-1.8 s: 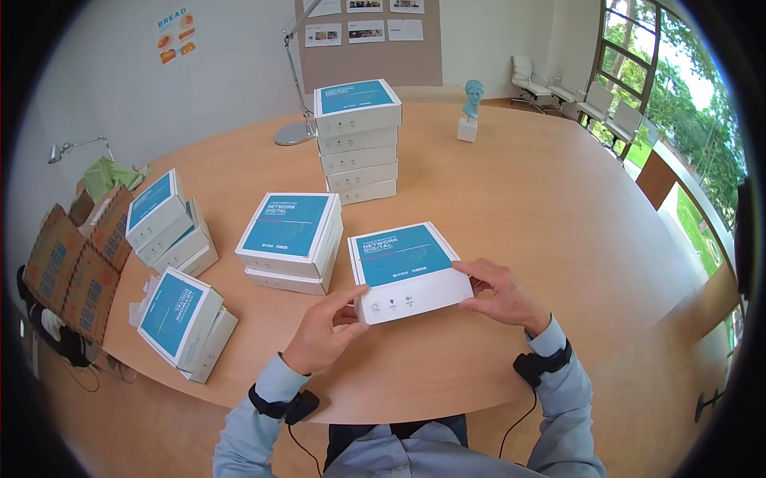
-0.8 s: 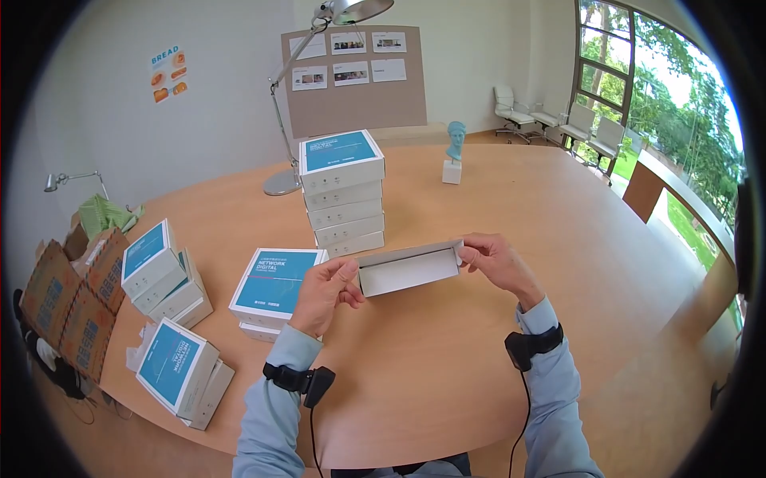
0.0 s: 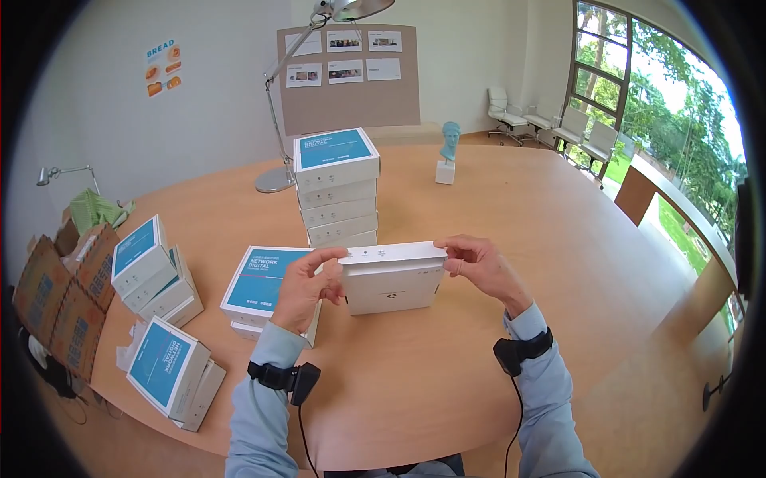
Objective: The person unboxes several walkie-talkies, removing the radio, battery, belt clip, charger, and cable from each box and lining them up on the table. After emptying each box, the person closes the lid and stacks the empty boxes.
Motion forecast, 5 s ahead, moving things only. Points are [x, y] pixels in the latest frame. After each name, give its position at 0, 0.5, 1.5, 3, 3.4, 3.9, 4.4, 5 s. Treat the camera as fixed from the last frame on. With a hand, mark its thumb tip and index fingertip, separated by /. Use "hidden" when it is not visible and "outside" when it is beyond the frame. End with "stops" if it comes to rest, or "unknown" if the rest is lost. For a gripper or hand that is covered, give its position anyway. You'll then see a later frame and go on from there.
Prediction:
white and teal box: [393, 277] [325, 294] [185, 308] [177, 268] [163, 249] [157, 250] [146, 256] [146, 256]
stack of two white and teal boxes: [263, 290] [263, 290] [263, 290] [247, 296] [232, 278] [212, 279] [212, 279] [207, 273]
left hand: [340, 260]/[345, 256] [342, 273]/[340, 252] [223, 290]/[230, 288] [214, 290]/[209, 296] [218, 285]/[204, 292] [219, 289]/[196, 287] [90, 272]/[92, 275] [113, 270]/[128, 274]
right hand: [446, 256]/[438, 250] [438, 267]/[428, 257] [298, 288]/[317, 259] [256, 244]/[263, 248] [239, 225]/[248, 234] [232, 222]/[233, 231] [236, 219]/[240, 227] [237, 239]/[241, 246]

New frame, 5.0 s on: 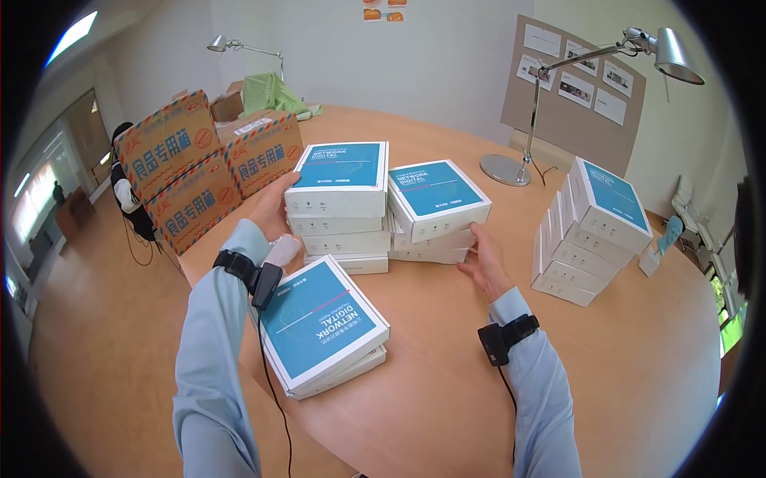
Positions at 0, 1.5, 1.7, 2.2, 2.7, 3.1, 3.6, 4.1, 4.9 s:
white and teal box: [321, 323] [455, 277] [482, 284] [509, 276] [465, 186] [450, 182] stops
white and teal box: [339, 375] [321, 340] [352, 359] [427, 369] [434, 366] [432, 365] [453, 364] [501, 353] [511, 358]
left hand: [295, 172]/[309, 184] [282, 326]/[273, 303] [314, 359]/[300, 324] [391, 372]/[374, 332] [381, 364]/[363, 328] [369, 362]/[353, 334] [407, 382]/[379, 324] [456, 366]/[447, 324] [456, 392]/[485, 365]
right hand: [473, 224]/[465, 229] [535, 288]/[509, 288] [563, 290]/[540, 289] [584, 290]/[564, 286] [522, 191]/[512, 202] [497, 237]/[500, 255] [512, 371]/[512, 334] [546, 357]/[539, 342] [554, 356]/[541, 348]

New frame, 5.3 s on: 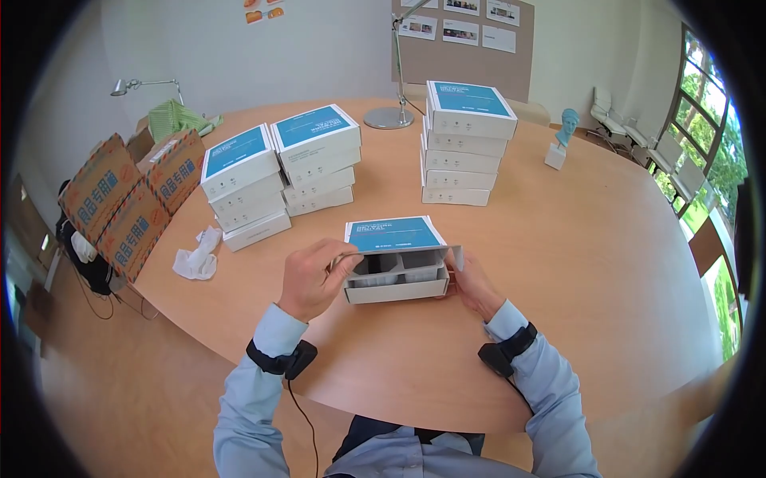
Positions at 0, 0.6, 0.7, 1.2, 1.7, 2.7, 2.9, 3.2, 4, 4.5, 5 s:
white and teal box: [397, 263] [393, 266] [391, 267] [387, 264] [390, 271] [390, 270] [390, 270] [388, 272] [343, 303] [340, 296] [333, 301]
left hand: [357, 259]/[355, 251] [349, 255]/[345, 250] [347, 262]/[343, 256] [350, 310]/[347, 294] [339, 303]/[337, 257] [318, 250]/[325, 226] [319, 250]/[326, 226] [318, 262]/[320, 235] [309, 360]/[305, 324] [308, 353]/[287, 300] [304, 338]/[290, 294]
right hand: [442, 247]/[430, 254] [438, 249]/[426, 250] [438, 250]/[425, 251] [443, 246]/[426, 250] [439, 247]/[423, 255] [457, 243]/[444, 226] [457, 245]/[444, 227] [454, 254]/[441, 230] [419, 348]/[397, 338] [405, 341]/[388, 330] [392, 260]/[388, 252]

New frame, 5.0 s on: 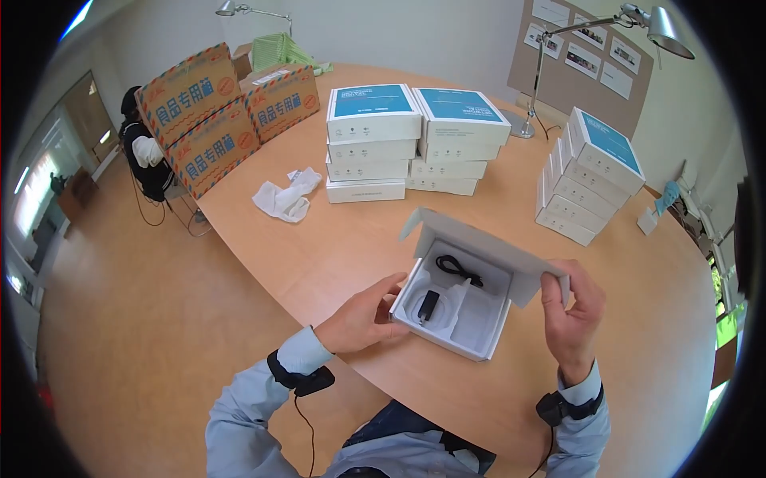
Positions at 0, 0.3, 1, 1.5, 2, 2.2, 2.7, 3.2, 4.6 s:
white and teal box: [457, 299] [460, 287] [460, 282] [460, 282] [463, 282] [465, 276] [464, 276] [469, 286] [551, 311]
crumpled white plastic bags: [286, 196] [286, 196] [271, 173] [293, 195] [290, 157] [303, 155] [305, 167] [336, 252] [514, 208]
left hand: [402, 325]/[400, 273] [325, 219]/[317, 195] [258, 177]/[265, 177] [286, 211]/[278, 207] [280, 176]/[279, 160] [298, 171]/[294, 156] [292, 182]/[292, 167] [309, 273]/[315, 258] [484, 217]/[490, 200]
right hand: [544, 281]/[546, 273] [562, 213]/[556, 217] [561, 204]/[552, 216] [560, 205]/[552, 219] [559, 204]/[551, 217] [559, 203]/[551, 219] [559, 203]/[550, 219] [557, 210]/[549, 225] [640, 261]/[629, 276]

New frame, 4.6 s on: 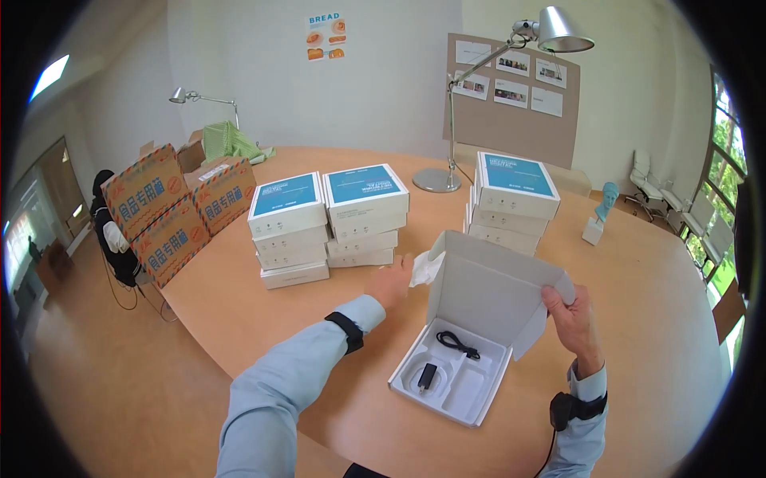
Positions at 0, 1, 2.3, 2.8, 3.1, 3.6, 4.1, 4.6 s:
white and teal box: [456, 358] [461, 347] [459, 366] [457, 374] [472, 374] [483, 365] stops
crumpled white plastic bags: [425, 268] [446, 236] [433, 236] stops
left hand: [399, 282]/[402, 265] [437, 256]/[432, 232] [395, 382]/[418, 350] [392, 410]/[412, 367] [405, 395]/[422, 350] [429, 349]/[441, 320] [436, 347]/[447, 324] [424, 374]/[429, 348]
right hand: [547, 288]/[543, 305] [535, 289]/[533, 299] [501, 410]/[503, 381] [487, 435]/[494, 394] [515, 416]/[520, 379] [559, 350]/[545, 371] [553, 354]/[538, 349] [533, 376]/[524, 357]

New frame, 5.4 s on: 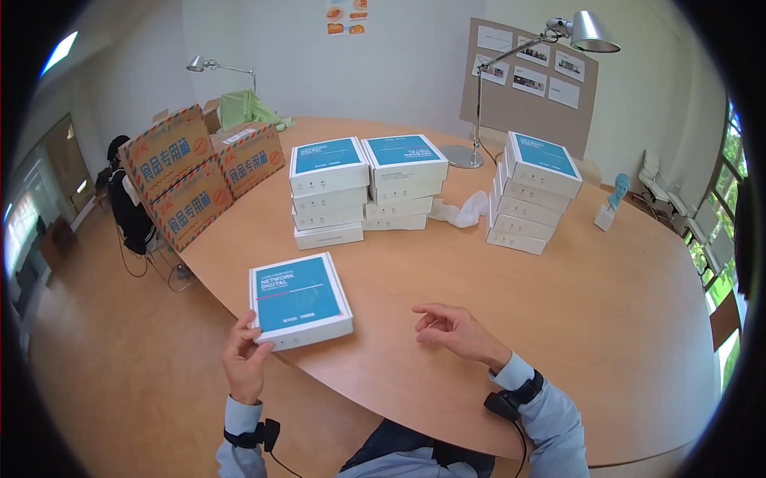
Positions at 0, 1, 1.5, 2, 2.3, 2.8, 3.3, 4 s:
white and teal box: [299, 300] [265, 242] [274, 237] [281, 239] stops
stack of five white and teal boxes: [533, 194] [533, 194] [533, 194] [533, 194] [533, 194] [533, 194] [531, 195] [487, 207]
left hand: [271, 346]/[261, 333] [248, 269]/[238, 261] [255, 264]/[245, 255] [261, 272]/[256, 258] [252, 265]/[243, 249] [421, 259]/[420, 239] [503, 240]/[495, 221] [448, 258]/[445, 243]
right hand: [423, 332]/[414, 312] [419, 211]/[421, 199] [429, 210]/[425, 199] [431, 205]/[428, 196] [457, 218]/[456, 210] [557, 241]/[558, 235] [541, 250]/[545, 228] [503, 279]/[506, 250]

